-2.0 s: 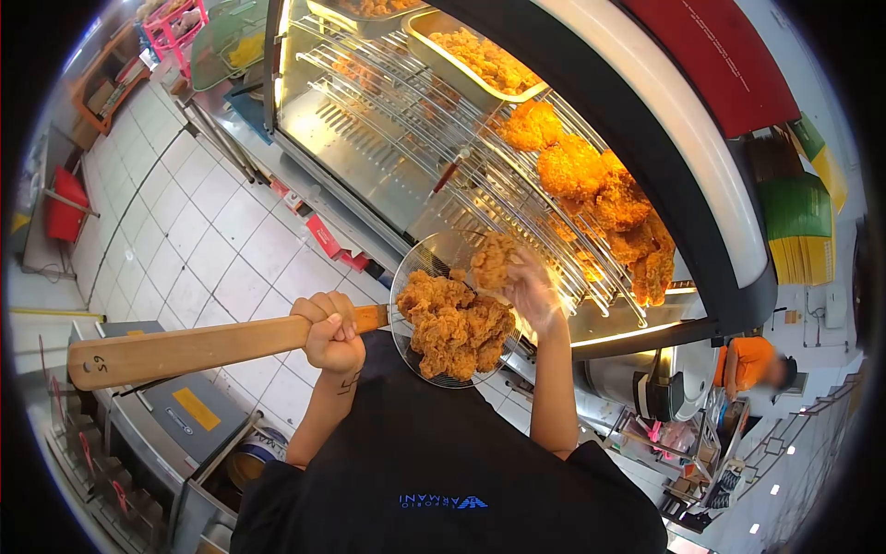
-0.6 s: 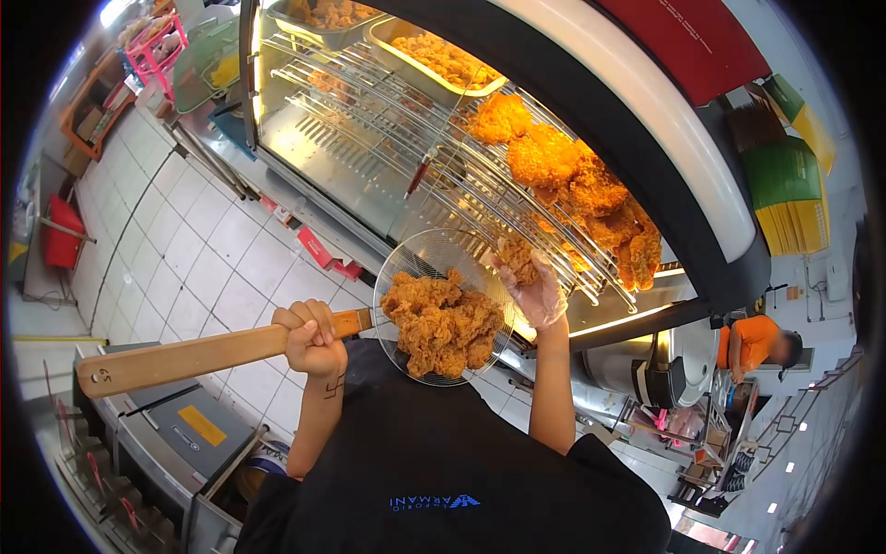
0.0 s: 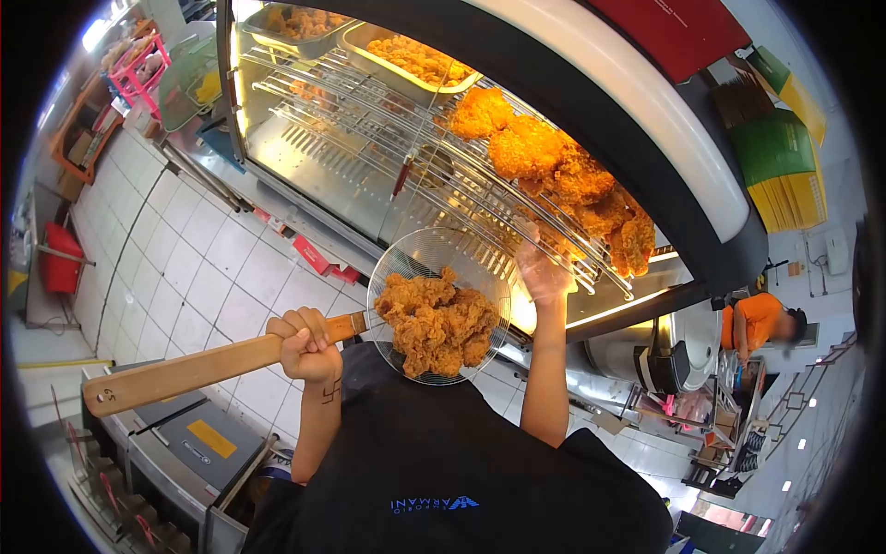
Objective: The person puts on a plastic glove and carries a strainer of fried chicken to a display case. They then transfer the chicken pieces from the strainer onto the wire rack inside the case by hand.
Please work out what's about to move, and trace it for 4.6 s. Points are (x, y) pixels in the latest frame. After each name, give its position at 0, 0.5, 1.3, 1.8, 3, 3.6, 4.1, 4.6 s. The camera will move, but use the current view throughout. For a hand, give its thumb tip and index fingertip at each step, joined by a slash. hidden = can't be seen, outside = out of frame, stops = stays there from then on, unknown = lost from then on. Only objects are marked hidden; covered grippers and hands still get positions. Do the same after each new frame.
fried chicken piece: (472, 310) (469, 308) (473, 309) (493, 276) (507, 231) (503, 225) (503, 225) hidden
fried chicken piece: hidden hidden hidden (470, 302) (467, 299) (468, 299) (480, 280) (472, 233)
fried chicken piece: (475, 348) (472, 344) (480, 342) (480, 332) (478, 331) (483, 330) (488, 316) (484, 308)
right hand: (567, 239)/(549, 224) (549, 266)/(528, 262) (505, 308)/(508, 294) (520, 275)/(516, 269) (534, 256)/(532, 249) (481, 311)/(477, 280) (490, 289)/(493, 267) (486, 224)/(475, 223)

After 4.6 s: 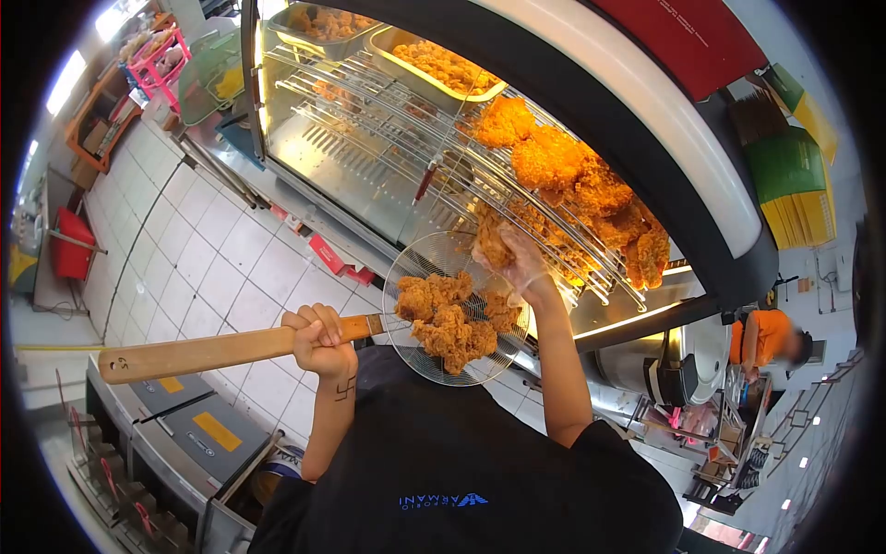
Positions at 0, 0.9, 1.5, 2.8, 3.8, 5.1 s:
fried chicken piece: (491, 240) (485, 193) (493, 194) hidden hidden hidden
fried chicken piece: (503, 313) (500, 315) hidden (533, 282) (503, 223) hidden
fried chicken piece: (446, 334) (446, 336) (443, 336) (452, 331) (445, 336) (463, 343)
left hand: (313, 322)/(307, 337) (313, 324)/(307, 339) (311, 321)/(304, 334) (311, 320)/(304, 336) (308, 320)/(303, 335) (331, 325)/(324, 339)
right hand: (506, 231)/(495, 229) (508, 183)/(502, 171) (515, 197)/(514, 186) (554, 284)/(544, 276) (494, 222)/(490, 216) (429, 300)/(431, 281)

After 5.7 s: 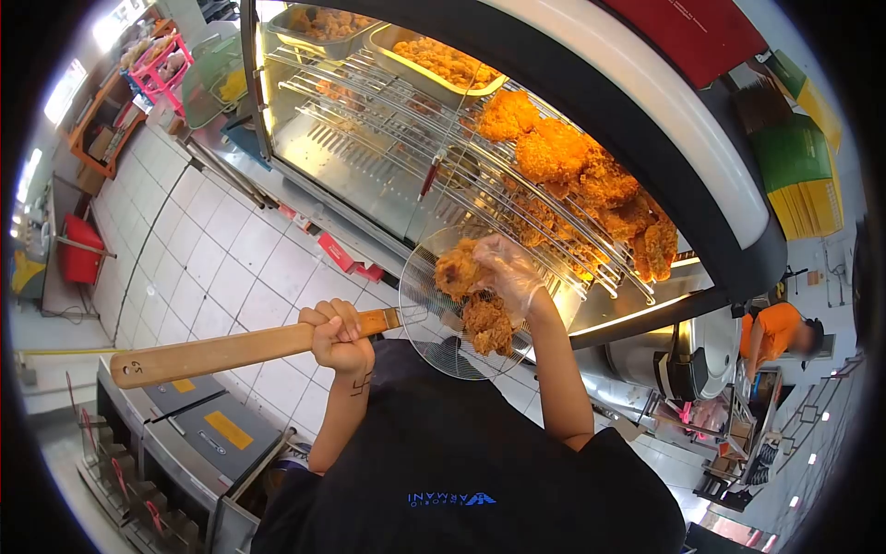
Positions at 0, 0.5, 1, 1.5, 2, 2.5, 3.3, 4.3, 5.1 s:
wire strainer with wooden handle: (389, 319) (388, 318) (387, 316) (385, 315) (381, 318) (372, 325) (380, 319) (391, 312) (391, 310)
fried chicken piece: (458, 270) (479, 275) (450, 273) (431, 285) (421, 277) (423, 281) (462, 248) (597, 261) (594, 261)
fried chicken piece: (485, 320) (486, 323) (487, 323) (480, 324) (479, 329) (455, 339) (469, 318) (488, 310) (489, 310)
right hand: (479, 255)/(479, 250) (504, 263)/(500, 260) (446, 244)/(443, 247) (419, 272)/(419, 265) (428, 296)/(426, 289) (413, 295)/(420, 288) (468, 261)/(463, 233) (588, 252)/(595, 244) (579, 248)/(605, 243)

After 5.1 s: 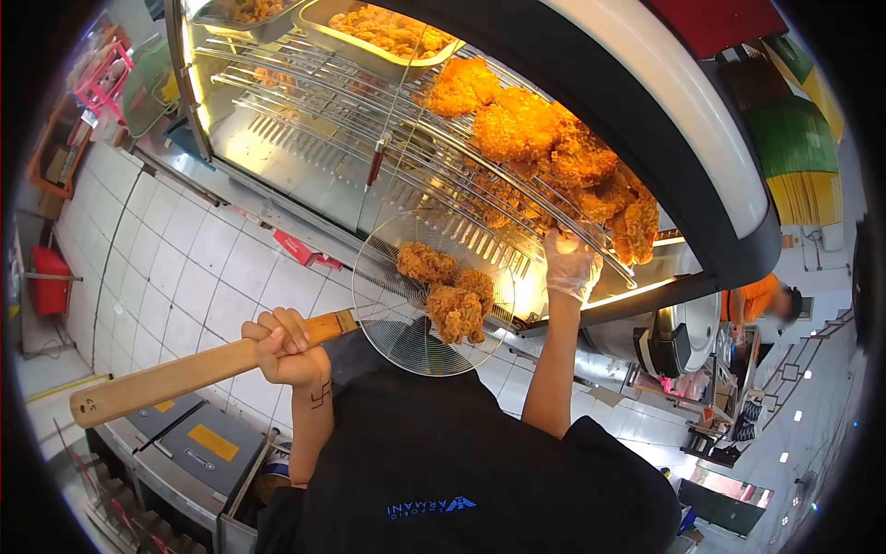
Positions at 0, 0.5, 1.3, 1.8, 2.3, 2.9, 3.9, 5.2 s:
right hand: (550, 229)/(578, 221) (561, 230)/(574, 226) (548, 224)/(573, 215) (572, 230)/(579, 220) (553, 226)/(572, 216) (556, 229)/(570, 222) (549, 229)/(582, 223) (565, 250)/(571, 248)

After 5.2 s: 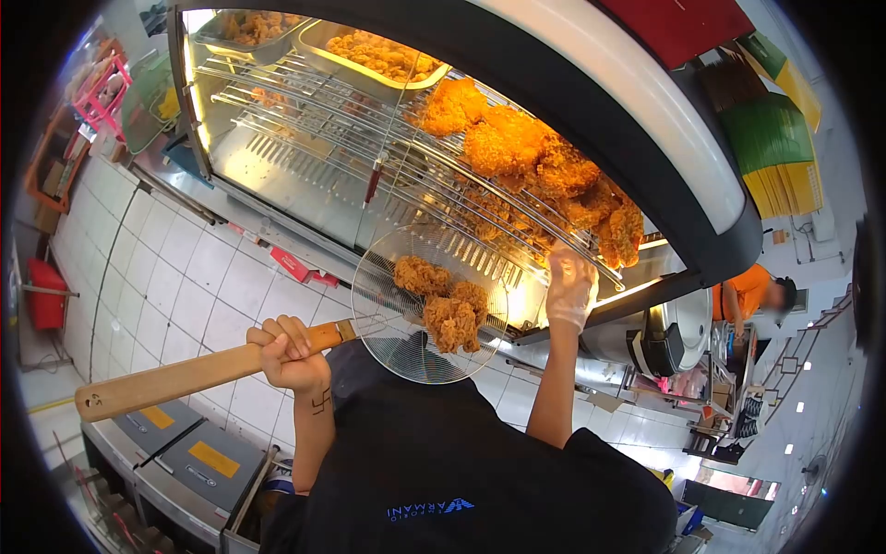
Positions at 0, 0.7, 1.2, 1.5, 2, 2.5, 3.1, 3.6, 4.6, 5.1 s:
fried chicken piece: (448, 321) (452, 323) (451, 324) (443, 325) (441, 331) (441, 324) (440, 316) (497, 290) (450, 245) (456, 203)
right hand: (554, 257)/(560, 256) (549, 245)/(562, 238) (542, 235)/(570, 225) (524, 225)/(559, 211) (482, 202)/(487, 175) (499, 186)/(514, 182) (436, 340)/(454, 292) (528, 281)/(486, 270) (478, 224)/(445, 219) (488, 189)/(464, 174)

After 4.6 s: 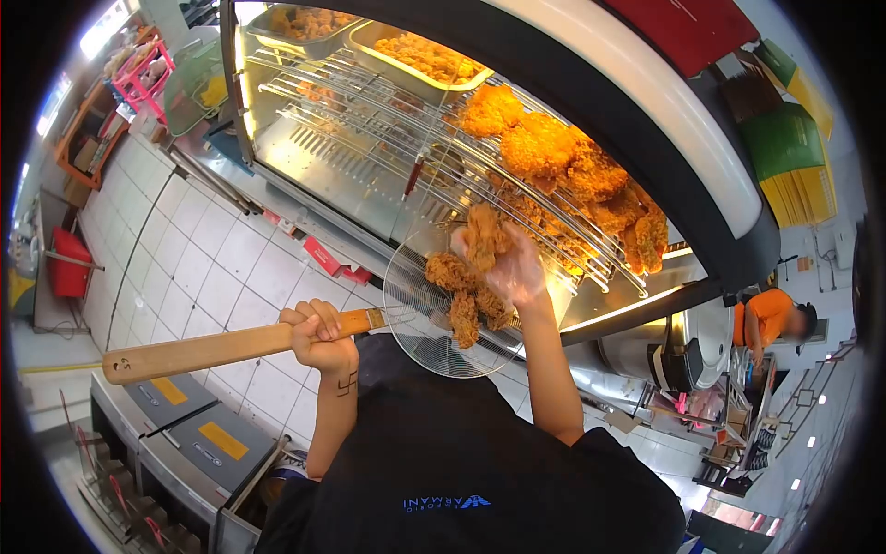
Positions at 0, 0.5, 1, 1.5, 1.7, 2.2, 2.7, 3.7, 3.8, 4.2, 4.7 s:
fried chicken piece: (483, 238) (490, 202) (491, 215) (486, 212) (481, 208) (481, 208) (481, 208) (480, 203) (473, 203) (447, 190) (487, 196)
right hand: (510, 223)/(480, 217) (521, 193)/(499, 177) (520, 229)/(494, 214) (511, 229)/(486, 214) (502, 227)/(498, 230) (496, 225)/(486, 221) (501, 242)/(493, 229) (486, 232)/(480, 206) (481, 233)/(478, 212) (452, 212)/(457, 189) (504, 222)/(503, 200)

